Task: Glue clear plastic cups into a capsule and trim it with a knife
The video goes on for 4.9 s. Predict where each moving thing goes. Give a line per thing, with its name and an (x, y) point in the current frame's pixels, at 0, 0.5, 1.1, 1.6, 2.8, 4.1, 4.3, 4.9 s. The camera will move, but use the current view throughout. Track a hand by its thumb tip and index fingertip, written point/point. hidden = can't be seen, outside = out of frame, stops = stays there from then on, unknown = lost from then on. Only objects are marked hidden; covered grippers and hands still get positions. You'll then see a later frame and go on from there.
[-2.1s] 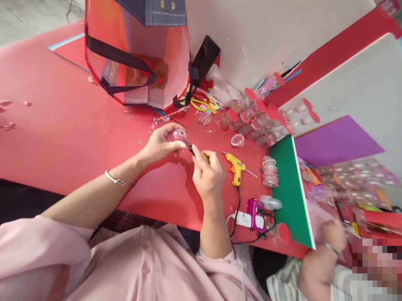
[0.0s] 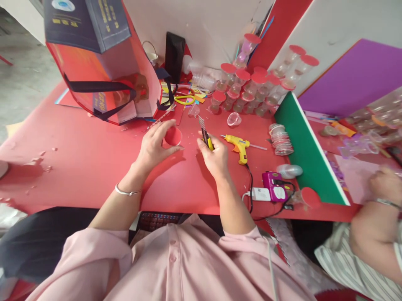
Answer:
clear plastic cup with red lid: (173, 136) (176, 143) (171, 134) (171, 135) (166, 133) (159, 130) (163, 135) (158, 131)
left hand: (185, 153)/(177, 128) (186, 147)/(181, 135) (163, 124)/(172, 129) (164, 126)/(173, 128) (175, 138)/(169, 124) (166, 133)/(161, 117) (169, 137)/(163, 125) (167, 132)/(158, 125)

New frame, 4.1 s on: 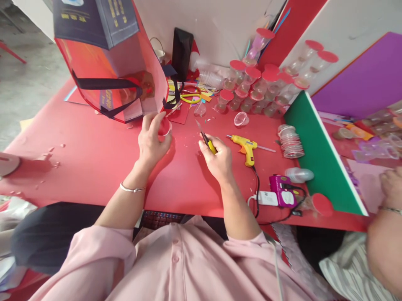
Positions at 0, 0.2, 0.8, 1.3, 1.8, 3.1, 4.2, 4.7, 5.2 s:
clear plastic cup with red lid: (165, 129) (169, 134) (164, 130) (168, 136) (166, 131) (165, 129) (186, 142) (194, 147) (166, 128)
left hand: (172, 132)/(167, 116) (174, 137)/(169, 124) (173, 131)/(164, 124) (177, 136)/(168, 122) (175, 134)/(169, 119) (173, 128)/(173, 120) (192, 152)/(196, 139) (192, 151)/(196, 136) (159, 118)/(169, 114)

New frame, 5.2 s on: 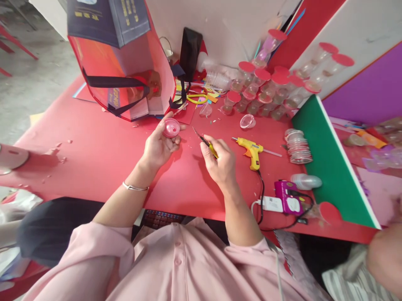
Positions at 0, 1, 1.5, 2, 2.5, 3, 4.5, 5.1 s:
clear plastic cup with red lid: (171, 128) (177, 134) (176, 135) (178, 135) (180, 135) (178, 136) stops
yellow and black utility knife: (210, 147) (201, 146) stops
left hand: (166, 117)/(175, 114) (189, 142)/(178, 128) (186, 141)/(177, 130) (187, 139)/(178, 131) (188, 140)/(182, 130) (188, 138)/(182, 132) (187, 141)/(180, 130) (187, 142)/(178, 130)

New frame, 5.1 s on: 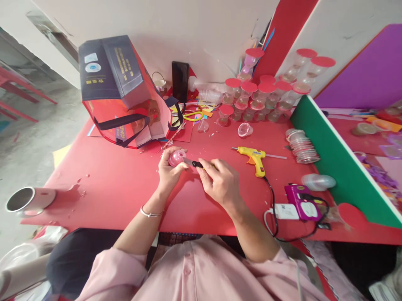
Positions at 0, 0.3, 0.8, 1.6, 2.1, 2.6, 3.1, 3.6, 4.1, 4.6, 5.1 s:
left hand: (188, 163)/(179, 152) (189, 163)/(178, 152) (188, 162)/(175, 152) (187, 162)/(176, 152) (186, 161)/(174, 152) (186, 161)/(174, 151) (170, 159)/(174, 151) (167, 161)/(177, 152) (176, 164)/(177, 153) (186, 168)/(179, 152) (189, 169)/(180, 155)

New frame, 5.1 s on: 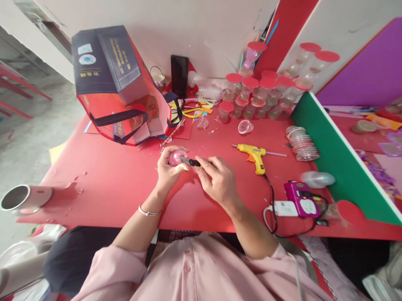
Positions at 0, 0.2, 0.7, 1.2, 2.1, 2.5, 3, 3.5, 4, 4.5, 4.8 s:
left hand: (189, 167)/(180, 152) (187, 166)/(180, 153) (187, 164)/(177, 149) (187, 168)/(180, 154) (188, 167)/(182, 154) (188, 166)/(183, 154) (186, 166)/(174, 150) (190, 164)/(169, 149) (191, 165)/(168, 152) (190, 164)/(171, 149) (190, 163)/(174, 151)

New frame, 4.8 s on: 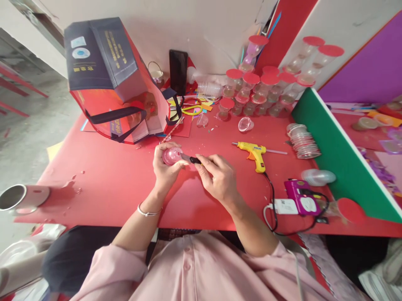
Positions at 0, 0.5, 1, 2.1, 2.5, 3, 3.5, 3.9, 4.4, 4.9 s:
clear plastic cup with red lid: (172, 156) (175, 156) (174, 154) (177, 151) (179, 153) (178, 153) (178, 153) (180, 151) (185, 152) (184, 153)
yellow and black utility knife: (198, 161) (202, 156) (202, 157) (202, 161) (200, 162) (200, 161) (207, 156) (204, 157) (201, 157) (199, 160)
left hand: (190, 162)/(173, 149) (183, 160)/(176, 149) (180, 158)/(173, 147) (188, 159)/(176, 139) (193, 160)/(181, 142) (190, 158)/(179, 141) (190, 158)/(181, 142) (186, 161)/(182, 141) (178, 147)/(184, 141) (178, 149)/(186, 141)
right hand: (199, 164)/(196, 156) (203, 161)/(201, 152) (202, 162)/(201, 152) (205, 159)/(201, 164) (204, 160)/(199, 162) (206, 159)/(202, 161) (209, 156)/(205, 156) (203, 159)/(200, 153) (203, 163)/(200, 151) (200, 164)/(198, 154)

